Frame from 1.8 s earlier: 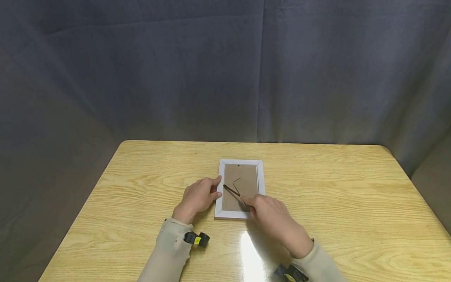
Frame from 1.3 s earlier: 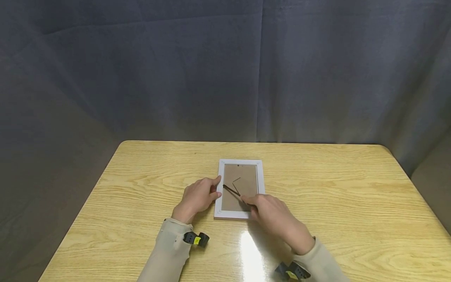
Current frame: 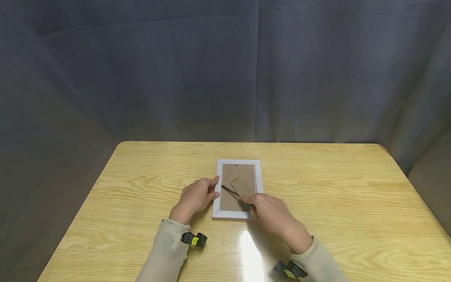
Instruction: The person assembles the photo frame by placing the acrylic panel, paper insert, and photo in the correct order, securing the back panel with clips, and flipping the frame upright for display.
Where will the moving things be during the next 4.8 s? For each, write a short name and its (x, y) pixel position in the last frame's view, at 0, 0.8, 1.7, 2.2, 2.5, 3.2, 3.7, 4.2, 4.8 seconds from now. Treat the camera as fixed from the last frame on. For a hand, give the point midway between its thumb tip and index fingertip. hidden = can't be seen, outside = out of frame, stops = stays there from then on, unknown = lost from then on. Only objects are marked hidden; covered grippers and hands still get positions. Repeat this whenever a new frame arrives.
white photo frame with brown backing: (238, 188) (238, 189) (238, 189) (239, 189) (239, 189) (235, 183) stops
black and yellow screwdriver: (249, 204) (249, 205) (251, 202) (254, 199) (257, 198) (263, 193) (267, 196) (270, 205) (272, 207)
right hand: (247, 199) (247, 199) (248, 198) (249, 196) (251, 193) (259, 188) (262, 191) (264, 200) (266, 202)

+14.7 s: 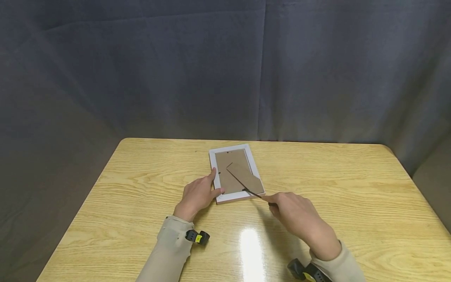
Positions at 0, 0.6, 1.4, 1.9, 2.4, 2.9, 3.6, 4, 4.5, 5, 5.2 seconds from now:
white photo frame with brown backing: (235, 172) (237, 176) (243, 186) (245, 188) (247, 192) stops
black and yellow screwdriver: (271, 204) (272, 200) (274, 198) (275, 198) (277, 197) (276, 196) (274, 190) (274, 188) (280, 181) (286, 179) (289, 179)
left hand: (221, 176) (223, 179) (227, 187) (228, 190) (231, 193) (231, 191) (232, 182) (235, 180) (239, 182) (243, 184) (244, 185)
right hand: (265, 198) (266, 195) (268, 194) (269, 194) (269, 193) (269, 191) (269, 186) (270, 183) (278, 179) (284, 178) (287, 177)

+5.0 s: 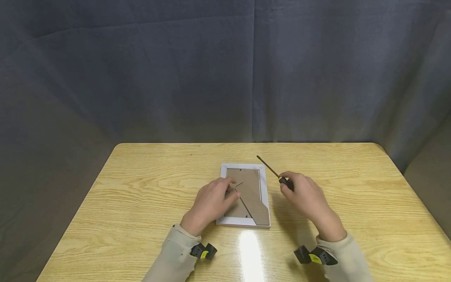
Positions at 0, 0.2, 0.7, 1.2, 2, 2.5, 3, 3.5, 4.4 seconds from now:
black and yellow screwdriver: (281, 179) (284, 179) (289, 180) (291, 181) (295, 186) (295, 192) (296, 193) stops
left hand: (239, 186) (240, 186) (242, 187) (243, 188) (244, 189) (245, 190) (247, 192) stops
right hand: (278, 178) (281, 178) (285, 178) (287, 179) (291, 184) (292, 190) (292, 191) (292, 194) (289, 195)

